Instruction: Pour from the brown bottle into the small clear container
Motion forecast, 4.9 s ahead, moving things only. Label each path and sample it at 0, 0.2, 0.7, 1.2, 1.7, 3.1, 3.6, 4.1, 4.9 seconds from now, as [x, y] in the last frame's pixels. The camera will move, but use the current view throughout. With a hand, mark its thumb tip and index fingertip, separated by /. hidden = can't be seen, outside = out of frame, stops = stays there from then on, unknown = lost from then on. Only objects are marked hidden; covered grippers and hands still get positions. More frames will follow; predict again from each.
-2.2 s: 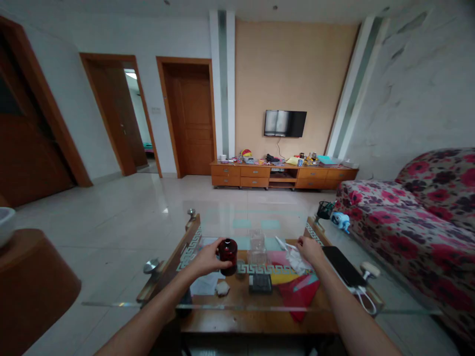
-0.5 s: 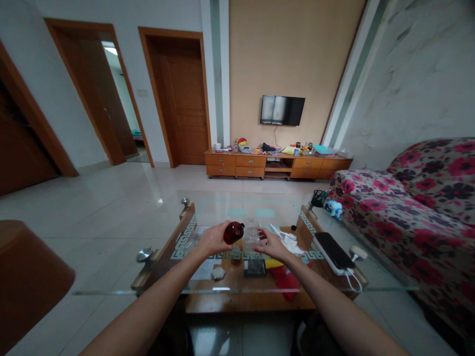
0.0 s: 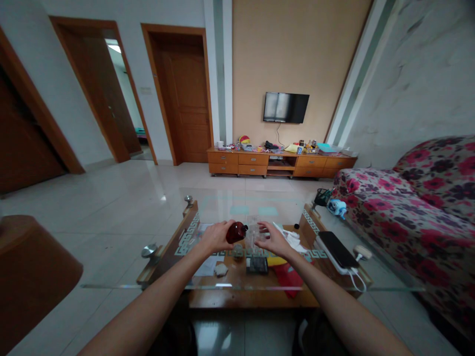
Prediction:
left hand: [234, 246]/[238, 226] [235, 245]/[237, 227] [233, 241]/[236, 225] [229, 237]/[235, 222] stops

